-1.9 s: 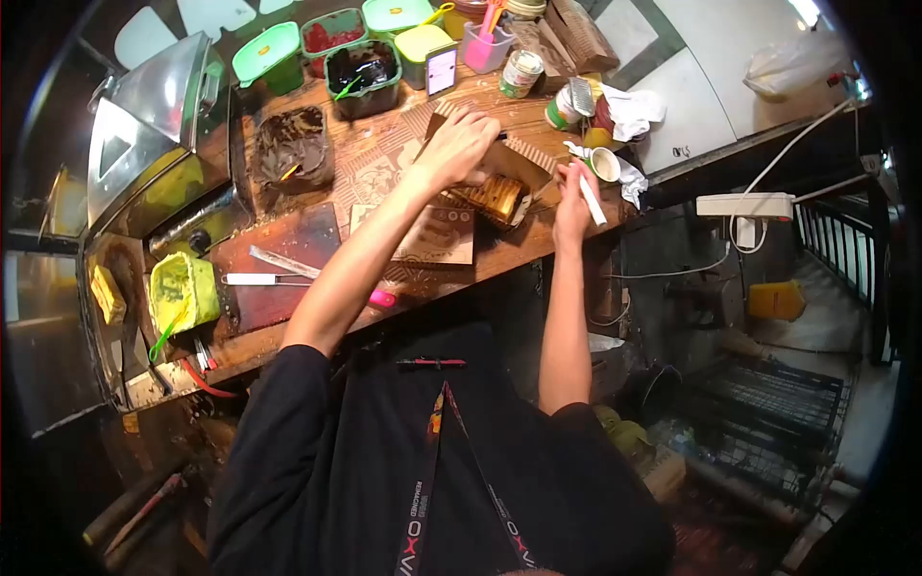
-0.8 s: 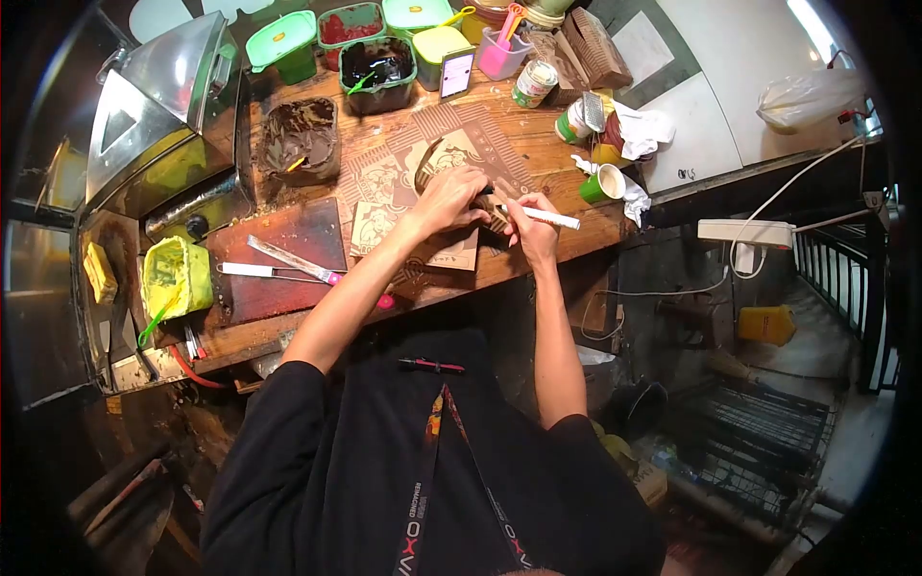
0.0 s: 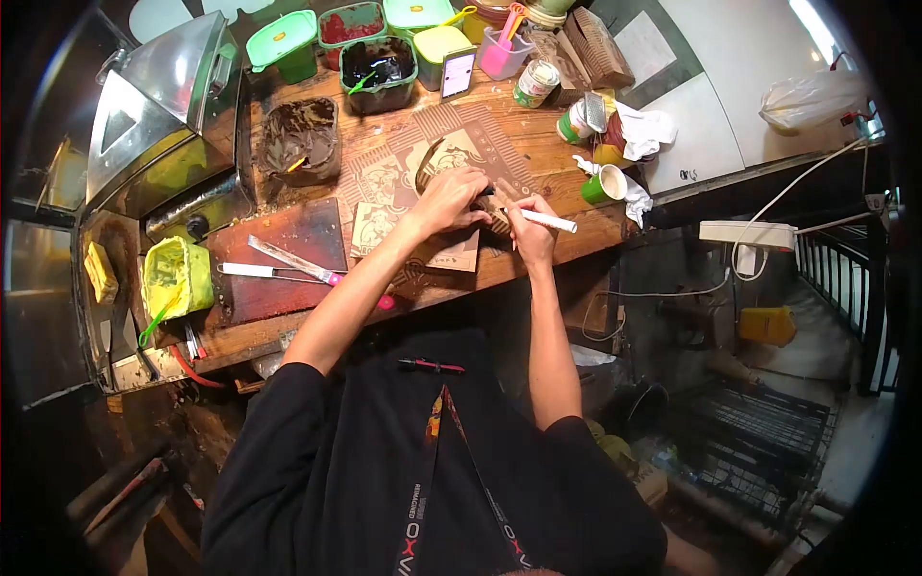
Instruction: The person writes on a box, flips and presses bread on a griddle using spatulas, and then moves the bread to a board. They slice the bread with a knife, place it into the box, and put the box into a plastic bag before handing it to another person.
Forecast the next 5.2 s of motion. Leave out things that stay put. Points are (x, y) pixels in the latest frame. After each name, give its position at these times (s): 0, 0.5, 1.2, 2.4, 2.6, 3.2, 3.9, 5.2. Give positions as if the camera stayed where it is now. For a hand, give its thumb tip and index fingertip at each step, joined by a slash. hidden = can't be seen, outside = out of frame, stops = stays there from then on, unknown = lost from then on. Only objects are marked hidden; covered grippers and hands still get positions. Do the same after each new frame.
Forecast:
white marker pen: (546, 219) (550, 222) (554, 226) (569, 231) (570, 274) (552, 344) hidden hidden
left hand: (490, 218)/(477, 192) (490, 219)/(481, 191) (487, 221)/(487, 188) (492, 213)/(485, 185) (489, 244)/(481, 229) (494, 339)/(496, 331) (287, 445)/(298, 440) (106, 386)/(94, 383)
right hand: (511, 204)/(516, 212) (514, 207)/(518, 214) (518, 206)/(523, 214) (535, 207)/(536, 214) (539, 243)/(539, 251) (528, 310)/(517, 317) (577, 338)/(570, 330) (135, 348)/(132, 329)

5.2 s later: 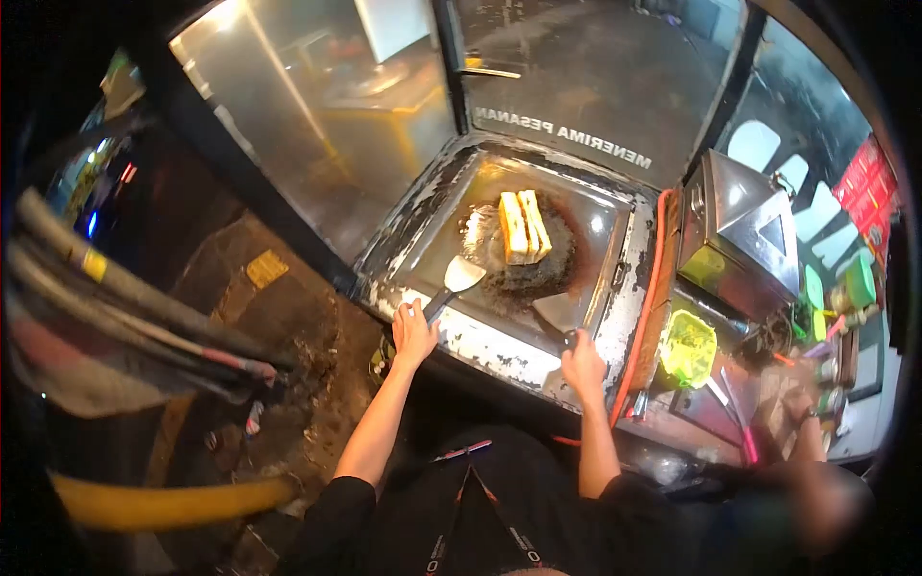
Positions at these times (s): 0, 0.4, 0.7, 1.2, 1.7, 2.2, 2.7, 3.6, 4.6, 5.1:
rounded metal spatula with black handle: (454, 284) (461, 250) (476, 230) (501, 304) (474, 234) (468, 259) (462, 244) (435, 284) (385, 298) (395, 302)
wide triangular metal scraper spatula: (560, 320) (571, 247) (518, 264) (542, 329) (508, 258) (555, 329) (520, 290) (500, 271) hidden hidden
yellow buttered bread loaf: (524, 226) (524, 226) (511, 229) (538, 280) (503, 222) (504, 265) (506, 247) (496, 205) (496, 226) (498, 215)
left hand: (434, 322)/(418, 300) (456, 267)/(447, 266) (480, 236)/(473, 235) (501, 309)/(492, 310) (471, 240)/(464, 238) (458, 259)/(449, 265) (451, 242)/(446, 247) (404, 294)/(403, 299) (330, 310)/(334, 314) (340, 311)/(345, 314)
right hand: (569, 350)/(582, 333) (580, 264)/(575, 267) (520, 282)/(524, 286) (537, 341)/(541, 343) (504, 265)/(514, 267) (561, 358)/(572, 343) (530, 319)/(539, 304) (513, 291)/(522, 278) (451, 210)/(454, 204) (494, 311)/(504, 308)

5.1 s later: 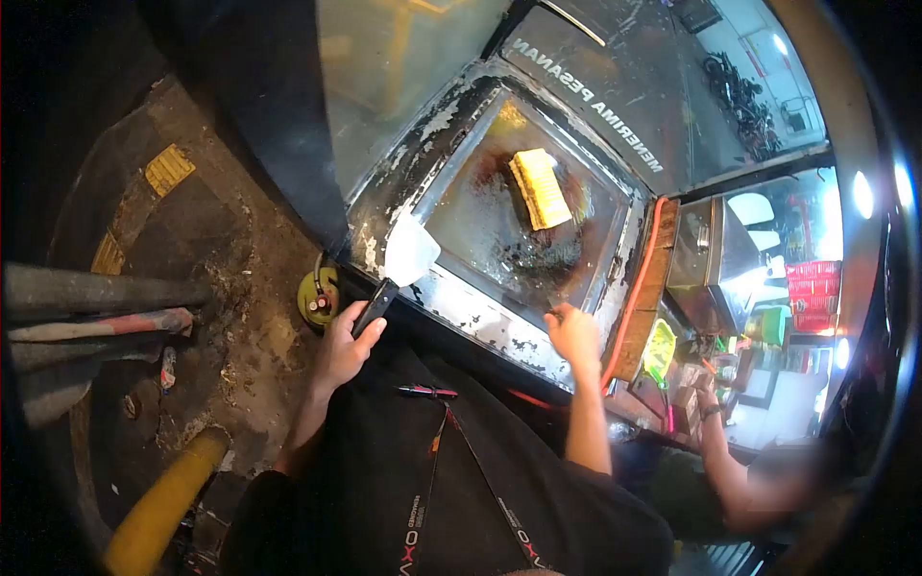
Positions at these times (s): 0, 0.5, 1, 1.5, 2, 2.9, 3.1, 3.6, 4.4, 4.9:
rounded metal spatula with black handle: (399, 269) (413, 259) (411, 272) (442, 255) (485, 230) (530, 284) (539, 299) (493, 275) (507, 225) (532, 249)
wide triangular metal scraper spatula: hidden (511, 247) (540, 253) (565, 259) (586, 264) (584, 340) (583, 336) (608, 293) (564, 306) (574, 309)
yellow buttered bread loaf: (540, 189) (540, 189) (537, 187) (544, 192) (544, 192) (569, 265) (575, 270) (570, 238) (541, 244) (560, 270)
left hand: (382, 322)/(381, 320) (402, 315)/(400, 315) (403, 326)/(401, 323) (433, 303)/(428, 303) (473, 259)/(469, 263) (517, 317)/(508, 315) (520, 329)/(517, 328) (484, 309)/(477, 313) (492, 249)/(485, 240) (509, 268)/(507, 265)
right hand: (549, 317)/(554, 312) (521, 264)/(530, 259) (528, 197)/(535, 192) (563, 321)/(570, 317) (587, 289)/(595, 282) (586, 366)/(583, 360) (587, 361)/(584, 354) (615, 316)/(608, 310) (575, 328)/(578, 315) (571, 328)/(580, 312)

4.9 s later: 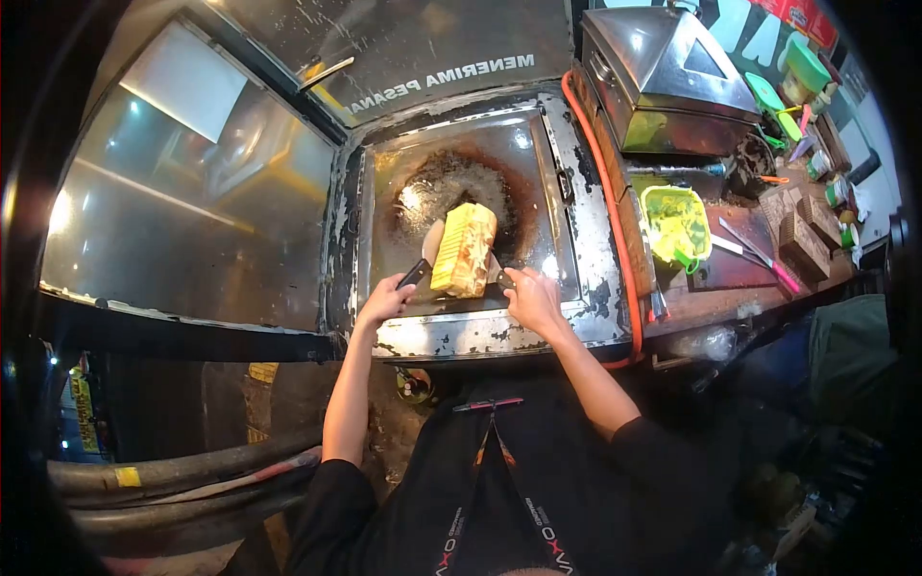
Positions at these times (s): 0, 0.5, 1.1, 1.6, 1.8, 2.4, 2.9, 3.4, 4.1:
rounded metal spatula with black handle: (425, 256) (419, 249) (443, 283) (442, 286) (437, 294) (404, 312) (374, 308) (376, 218) (426, 282)
wide triangular metal scraper spatula: (497, 274) (476, 234) (490, 243) (503, 250) (507, 263) (507, 286) (466, 233) (477, 173) (510, 286)
yellow buttered bread loaf: (464, 251) (451, 245) (445, 228) (449, 226) (452, 226) (446, 222) (413, 187) (414, 180) (463, 251)
left hand: (414, 288)/(415, 286) (410, 277)/(409, 278) (455, 305)/(446, 305) (450, 322)/(450, 320) (445, 325)/(446, 326) (404, 348)/(407, 348) (381, 338)/(382, 342) (387, 234)/(387, 242) (418, 316)/(416, 318)
right hand: (510, 293)/(509, 271) (485, 257)/(491, 247) (483, 279)/(478, 260) (512, 290)/(501, 267) (519, 297)/(518, 275) (511, 320)/(525, 299) (460, 264)/(473, 246) (482, 196)/(483, 199) (527, 315)/(532, 306)

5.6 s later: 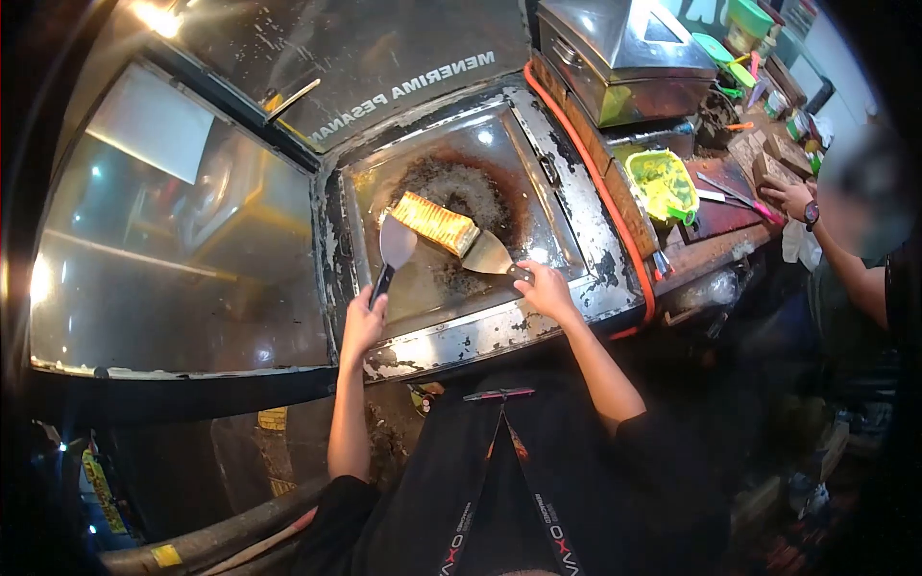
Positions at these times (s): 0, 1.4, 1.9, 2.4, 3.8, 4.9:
rounded metal spatula with black handle: (392, 256) (395, 339) (395, 337) (407, 334) (383, 314) (448, 267)
wide triangular metal scraper spatula: (496, 259) (491, 253) (523, 275) (523, 275) (531, 250) (510, 273)
yellow buttered bread loaf: (434, 225) (423, 204) (423, 204) (423, 204) (423, 204) (481, 255)
left hand: (385, 299)/(387, 297) (401, 365)/(405, 370) (398, 367)/(402, 371) (404, 366)/(407, 366) (392, 342)/(394, 346) (438, 301)/(430, 300)
right hand: (518, 286)/(523, 268) (504, 281)/(508, 260) (529, 331)/(531, 327) (493, 324)/(484, 323) (546, 279)/(548, 258) (535, 292)/(530, 270)

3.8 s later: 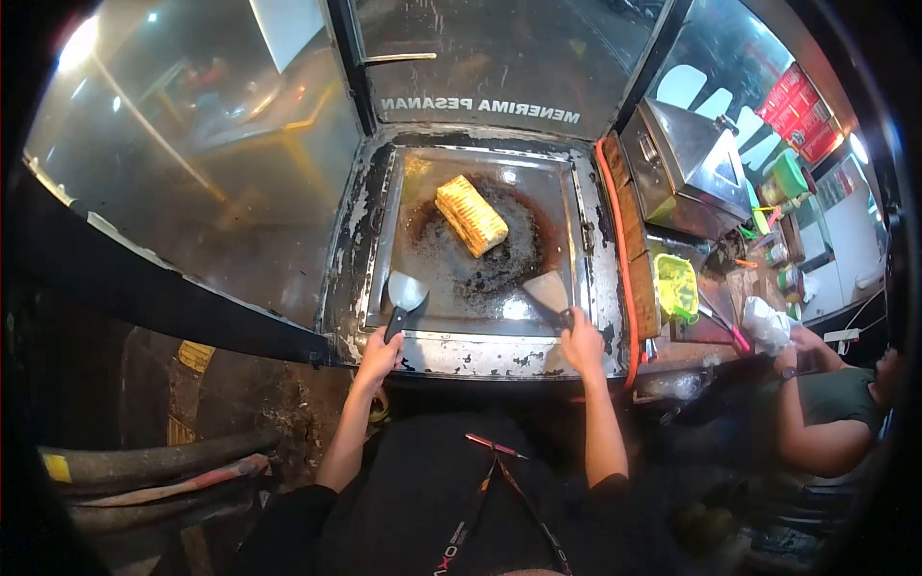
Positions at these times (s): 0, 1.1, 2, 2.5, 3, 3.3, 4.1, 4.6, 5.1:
rounded metal spatula with black handle: (403, 302) (491, 283) (489, 274) (463, 313) (502, 244) (512, 249) (743, 277) (686, 246) (481, 325)
wide triangular metal scraper spatula: (553, 298) (530, 311) (531, 300) (573, 333) (574, 323) (551, 290) (737, 357) (710, 355) (611, 396)
yellow buttered bread loaf: (471, 216) (513, 285) (515, 278) (493, 266) (532, 269) (539, 264) (742, 328) (716, 325) (716, 325)
left hand: (403, 333)/(401, 337) (468, 311)/(456, 307) (463, 298)/(458, 297) (445, 342)/(436, 335) (474, 264)/(468, 256) (483, 263)/(475, 261) (731, 276)/(722, 271) (674, 268)/(667, 271) (469, 358)/(464, 362)
right hand: (568, 328)/(574, 310) (550, 335)/(552, 315) (545, 322)/(547, 303) (591, 360)/(596, 340) (587, 350)/(592, 331) (557, 313)/(564, 295) (725, 375)/(738, 367) (700, 369)/(711, 362) (610, 425)/(619, 405)

